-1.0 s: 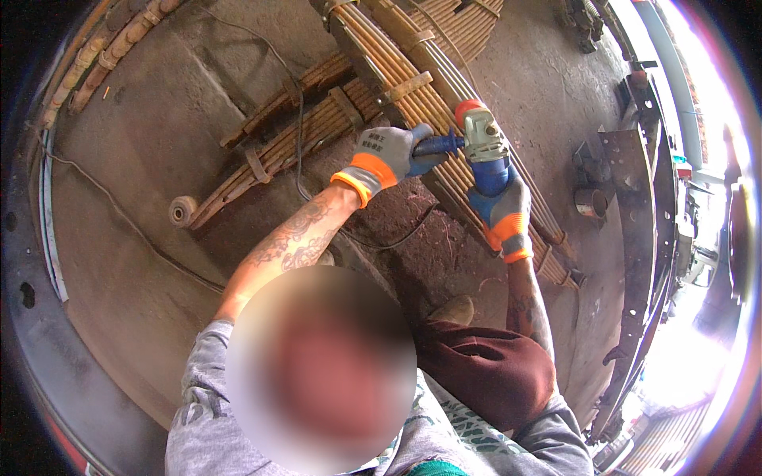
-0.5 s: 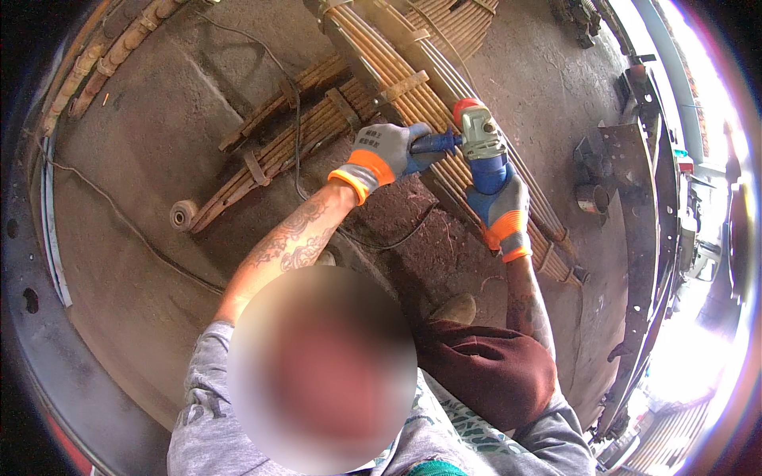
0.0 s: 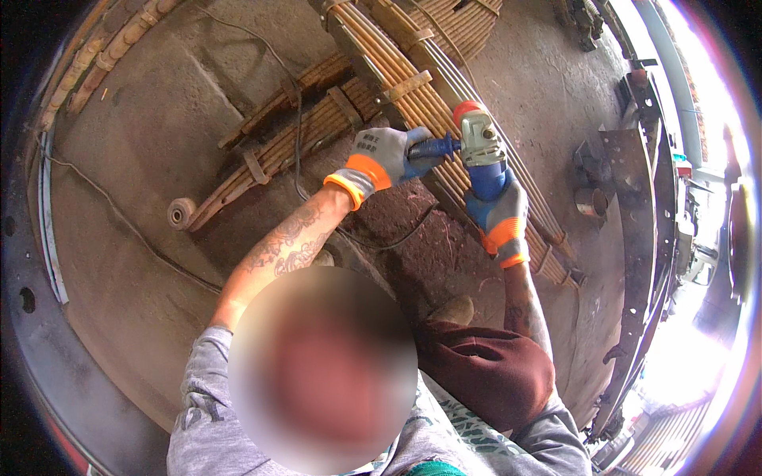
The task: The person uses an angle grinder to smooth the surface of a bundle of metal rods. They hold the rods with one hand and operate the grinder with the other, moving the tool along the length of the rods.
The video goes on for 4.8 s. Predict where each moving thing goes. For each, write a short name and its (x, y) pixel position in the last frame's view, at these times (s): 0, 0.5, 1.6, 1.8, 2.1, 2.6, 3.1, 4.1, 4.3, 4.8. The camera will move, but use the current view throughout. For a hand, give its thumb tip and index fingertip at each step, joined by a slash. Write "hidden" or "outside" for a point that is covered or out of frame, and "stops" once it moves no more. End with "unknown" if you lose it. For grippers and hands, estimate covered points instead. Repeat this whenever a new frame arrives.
blue and orange angle grinder: (486, 167) (484, 166) (484, 157) stops
left hand: (439, 159)/(425, 144) (436, 157)/(419, 143) (435, 149)/(415, 139) (435, 148)/(415, 138) (432, 146)/(413, 135) (427, 140)/(412, 128) stops
right hand: (471, 191)/(489, 171) (471, 189)/(487, 173) (473, 182)/(487, 164) stops

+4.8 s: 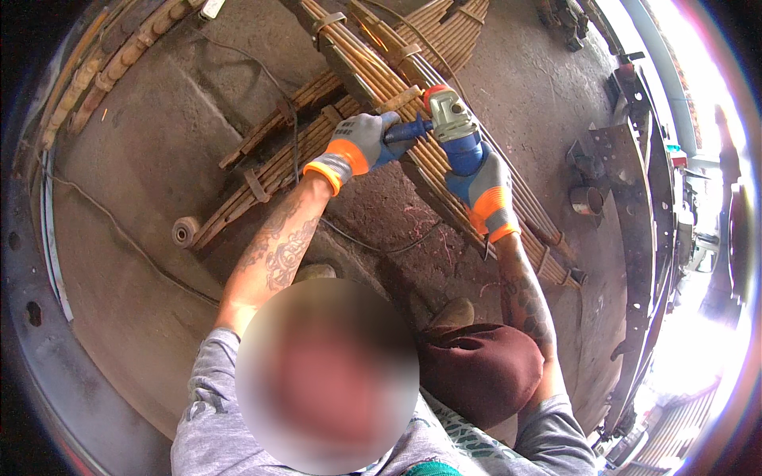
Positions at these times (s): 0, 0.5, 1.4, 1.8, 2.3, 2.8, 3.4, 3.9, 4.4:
blue and orange angle grinder: (461, 145) (467, 151) (469, 148) (480, 143) (480, 146) (467, 134) (461, 138) (441, 130) (445, 131)
left hand: (411, 142)/(394, 131) (418, 142)/(397, 133) (415, 142)/(398, 135) (415, 138)/(407, 130) (411, 137)/(407, 127) (404, 133)/(402, 120) (390, 135)/(392, 115) (376, 141)/(375, 116) (386, 148)/(373, 133)
right hand: (451, 174)/(467, 156) (459, 178)/(471, 161) (460, 176)/(473, 157) (469, 177)/(473, 153) (464, 177)/(469, 162) (461, 174)/(469, 161) (453, 177)/(459, 168) (447, 174)/(452, 164) (454, 171)/(456, 161)

